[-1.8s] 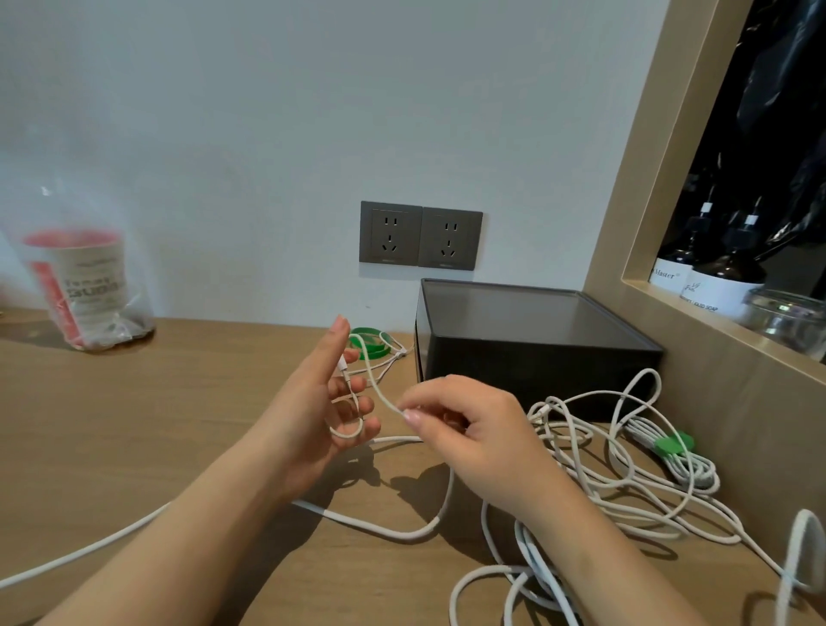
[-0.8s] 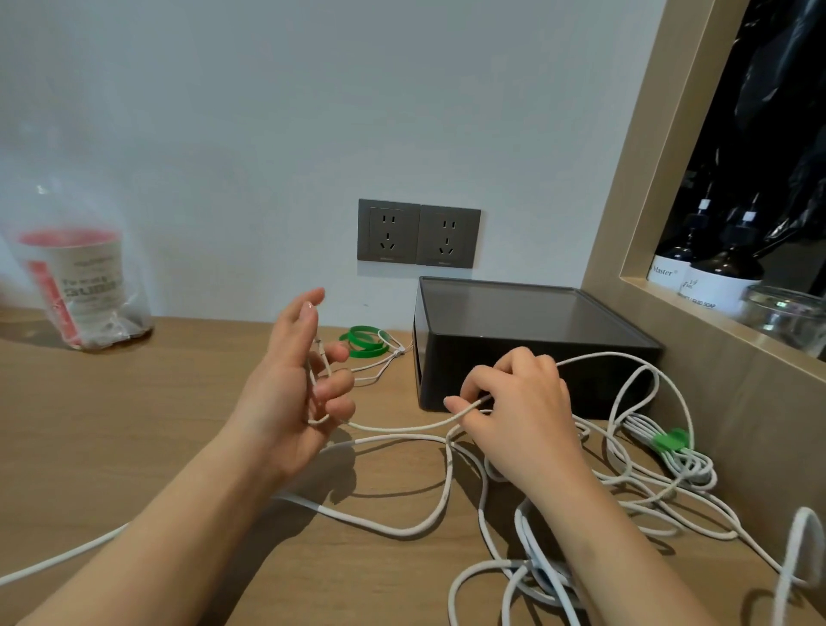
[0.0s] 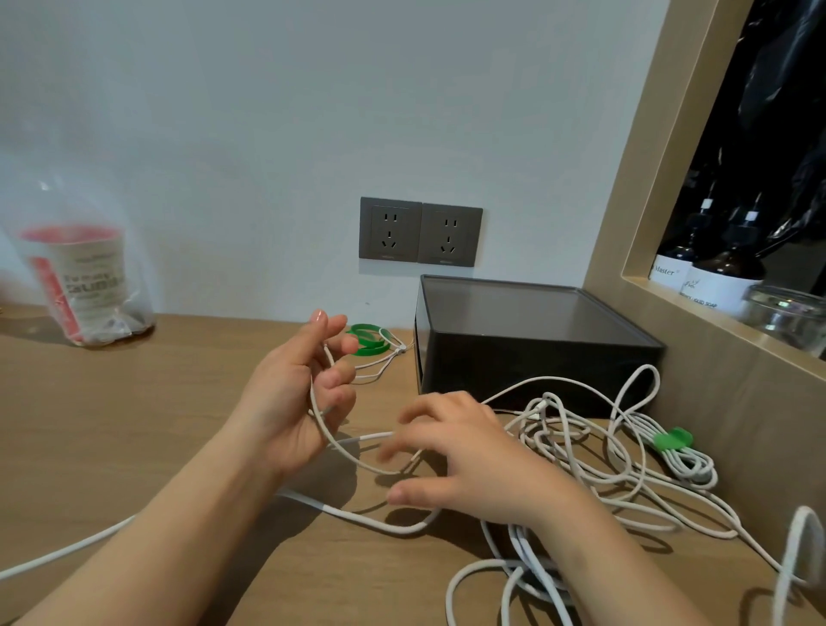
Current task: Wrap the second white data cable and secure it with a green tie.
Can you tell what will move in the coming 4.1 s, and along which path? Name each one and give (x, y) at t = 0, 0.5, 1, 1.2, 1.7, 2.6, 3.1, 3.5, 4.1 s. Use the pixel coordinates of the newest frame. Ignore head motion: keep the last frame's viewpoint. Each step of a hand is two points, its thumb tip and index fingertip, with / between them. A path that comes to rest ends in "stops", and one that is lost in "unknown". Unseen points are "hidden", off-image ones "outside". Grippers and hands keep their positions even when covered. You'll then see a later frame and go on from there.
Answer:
white data cable: (329, 436) (359, 445) (407, 412) (405, 411) (394, 386) (379, 352) (348, 353) (351, 375) (298, 375)
left hand: (328, 309)/(349, 322) (390, 342)/(402, 346) (424, 435)/(428, 422) (425, 425)/(428, 409) (396, 369)/(398, 381) (366, 342)/(382, 363) (404, 332)/(365, 337) (350, 328)/(362, 335) (291, 315)/(298, 318)
right hand: (380, 482)/(372, 449) (433, 395)/(470, 420) (451, 366)/(446, 376) (454, 359)/(455, 371) (462, 362)/(486, 378) (471, 351)/(447, 364) (392, 403)/(394, 407) (383, 407)/(365, 392) (412, 405)/(437, 437)

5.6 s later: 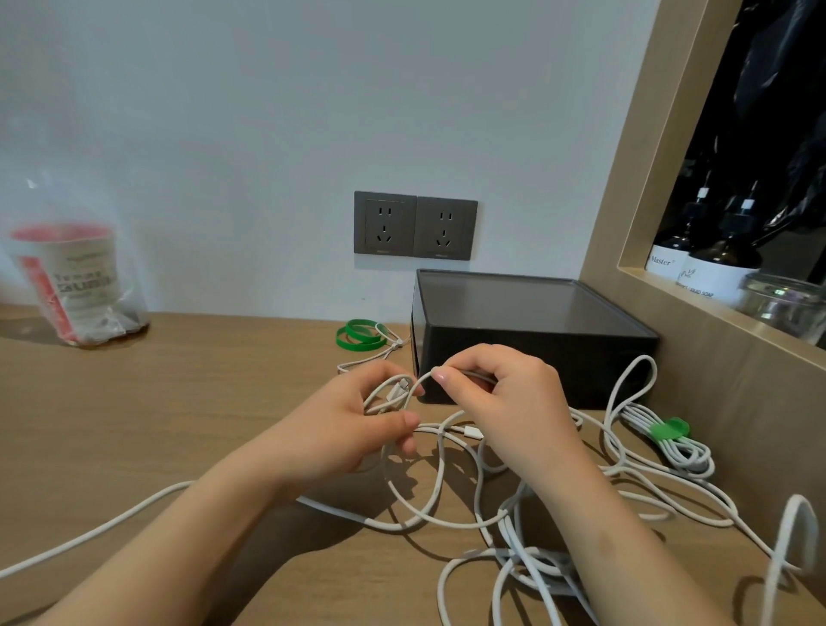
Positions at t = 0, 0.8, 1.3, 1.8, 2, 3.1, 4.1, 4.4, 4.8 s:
white data cable: (392, 395) (385, 361) (384, 367) (341, 377) (345, 362) (316, 376) (319, 367) (358, 390) (382, 396)
left hand: (422, 409)/(428, 389) (370, 338)/(374, 378) (378, 333)/(404, 375) (336, 298)/(372, 361) (406, 359)/(376, 352) (312, 316)/(319, 310) (335, 299)/(344, 335) (374, 341)/(385, 374) (429, 437)/(415, 413)
right hand: (432, 366)/(432, 377) (481, 334)/(485, 347) (496, 327)/(488, 336) (378, 407)/(366, 404) (366, 423)/(352, 423) (356, 431)/(334, 419) (468, 344)/(468, 356) (438, 359)/(434, 371) (439, 356)/(446, 373)

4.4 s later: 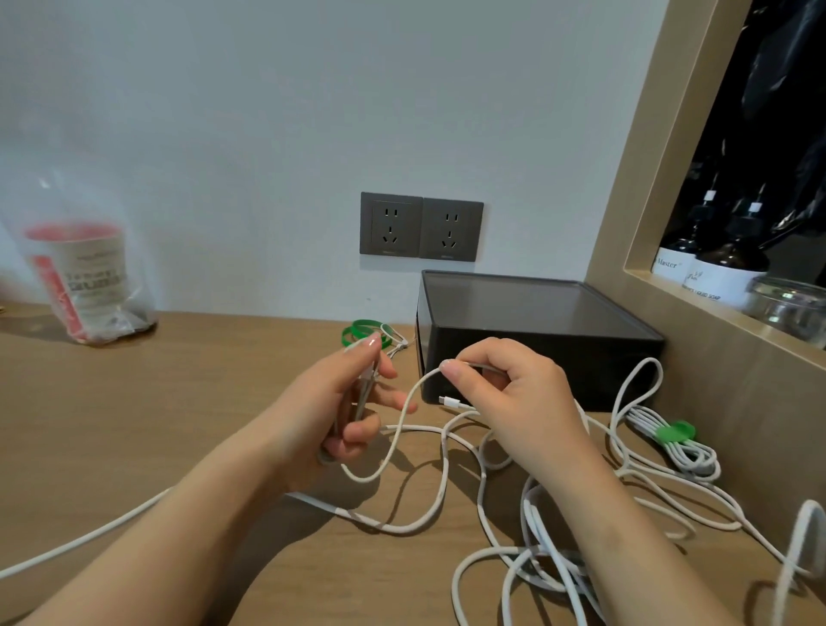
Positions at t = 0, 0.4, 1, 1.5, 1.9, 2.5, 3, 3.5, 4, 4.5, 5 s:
white data cable: (365, 390) (388, 397) (380, 387) (388, 356) (360, 363) (341, 392) (308, 398) (331, 380) (381, 389) (393, 397) (393, 403)
left hand: (382, 342)/(392, 375) (435, 437)/(422, 413) (418, 406)/(416, 406) (403, 338)/(377, 385) (346, 304)/(377, 357) (347, 323)/(353, 345) (286, 305)/(310, 321) (357, 323)/(376, 335) (426, 435)/(412, 387) (418, 409)/(418, 394) (411, 404)/(405, 410)
right hand: (445, 360)/(441, 372) (445, 357)/(453, 374) (445, 360)/(457, 374) (489, 336)/(486, 331) (417, 379)/(394, 358) (364, 438)/(338, 404) (375, 453)/(345, 430) (427, 405)/(415, 387) (418, 405)/(425, 394) (424, 379)/(420, 377) (412, 393)/(409, 389)

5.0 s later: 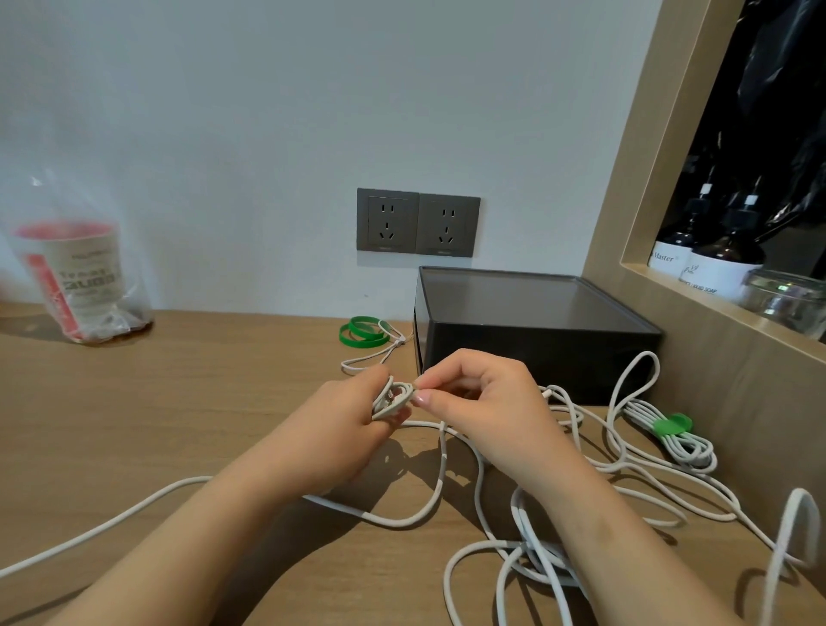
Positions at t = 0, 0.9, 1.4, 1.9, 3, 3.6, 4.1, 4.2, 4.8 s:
white data cable: (391, 399) (313, 354) (328, 366) (347, 366) (385, 399) (401, 398) (392, 388) (393, 387) (359, 349)
small thin white cord: (379, 350) (383, 340) (381, 355) (401, 376) (397, 428) (417, 427) (411, 427) (410, 425) (411, 379)
left hand: (410, 399)/(404, 405) (301, 328)/(299, 360) (302, 338)/(316, 365) (315, 348)/(327, 340) (371, 349)/(373, 375) (433, 449)/(426, 348) (429, 396)/(417, 364) (409, 379)/(415, 365) (343, 338)/(356, 340)
right hand: (410, 389)/(407, 384) (359, 380)/(357, 385) (366, 389)/(367, 394) (411, 406)/(406, 403) (384, 366)/(381, 380) (420, 361)/(409, 365) (417, 367)/(403, 371) (416, 368)/(402, 374) (430, 360)/(417, 349)

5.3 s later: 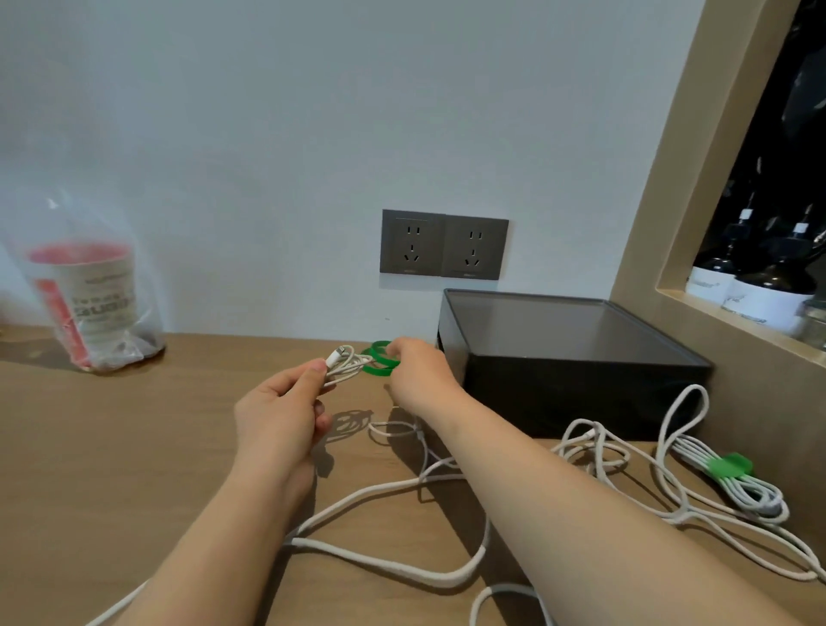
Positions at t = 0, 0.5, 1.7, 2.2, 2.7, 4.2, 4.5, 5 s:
white data cable: (341, 367) (346, 359) (414, 403) (416, 409) (416, 408) (398, 374) (383, 362) (407, 430)
green tie strap: (379, 358) (375, 355) (442, 411) (443, 449) (434, 439) (420, 405) (417, 406) (493, 457)
left hand: (322, 362)/(330, 359) (324, 352)/(332, 351) (412, 378)/(427, 338) (419, 375)/(423, 383) (424, 386)/(418, 399) (405, 380)/(401, 375) (381, 362)/(379, 359) (440, 415)/(424, 414)
right hand: (403, 371)/(387, 345) (380, 341)/(377, 348) (440, 394)/(441, 387) (422, 404)/(440, 398) (416, 408)/(429, 401) (428, 414)/(418, 415) (434, 419)/(419, 424) (479, 392)/(466, 381)

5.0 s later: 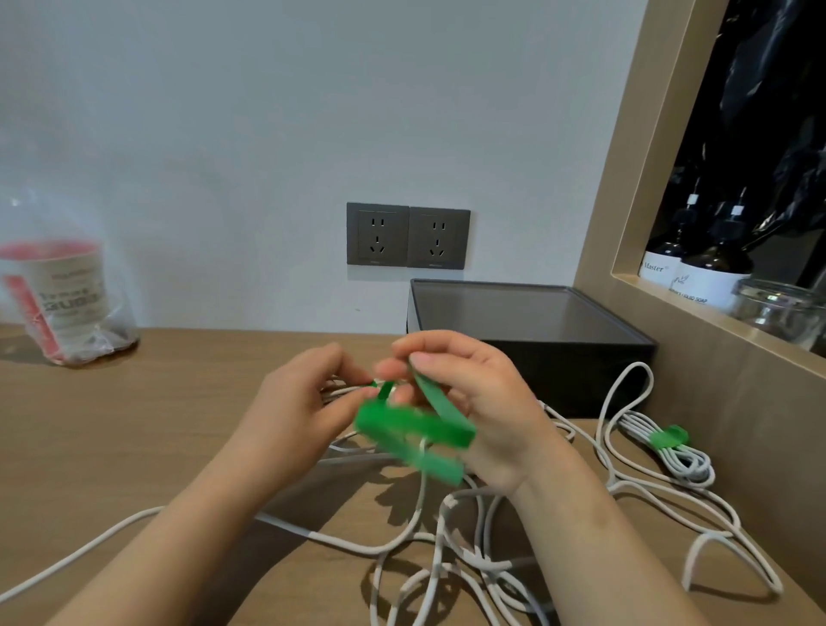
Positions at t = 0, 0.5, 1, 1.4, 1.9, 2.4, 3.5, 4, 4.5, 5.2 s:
white data cable: (348, 407) (405, 447) (341, 350) (335, 367) (391, 414) (404, 418) (318, 351) (371, 409) (370, 421) (344, 380)
green tie strap: (413, 423) (413, 386) (358, 378) (341, 376) (403, 390) (411, 392) (337, 378) (399, 377) (381, 421) (357, 380)
left hand: (382, 392)/(365, 391) (393, 414)/(384, 428) (333, 339)/(317, 357) (328, 350)/(324, 360) (386, 402)/(375, 407) (399, 435)/(393, 415) (311, 342)/(298, 339) (357, 412)/(371, 406) (362, 418)/(382, 416) (326, 383)/(345, 377)
right hand: (404, 365)/(385, 354) (425, 343)/(403, 340) (375, 390)/(355, 383) (339, 400)/(330, 427) (432, 334)/(406, 342) (423, 345)/(397, 340) (359, 412)/(358, 447) (443, 332)/(396, 324) (446, 324)/(418, 295) (390, 372)/(400, 400)

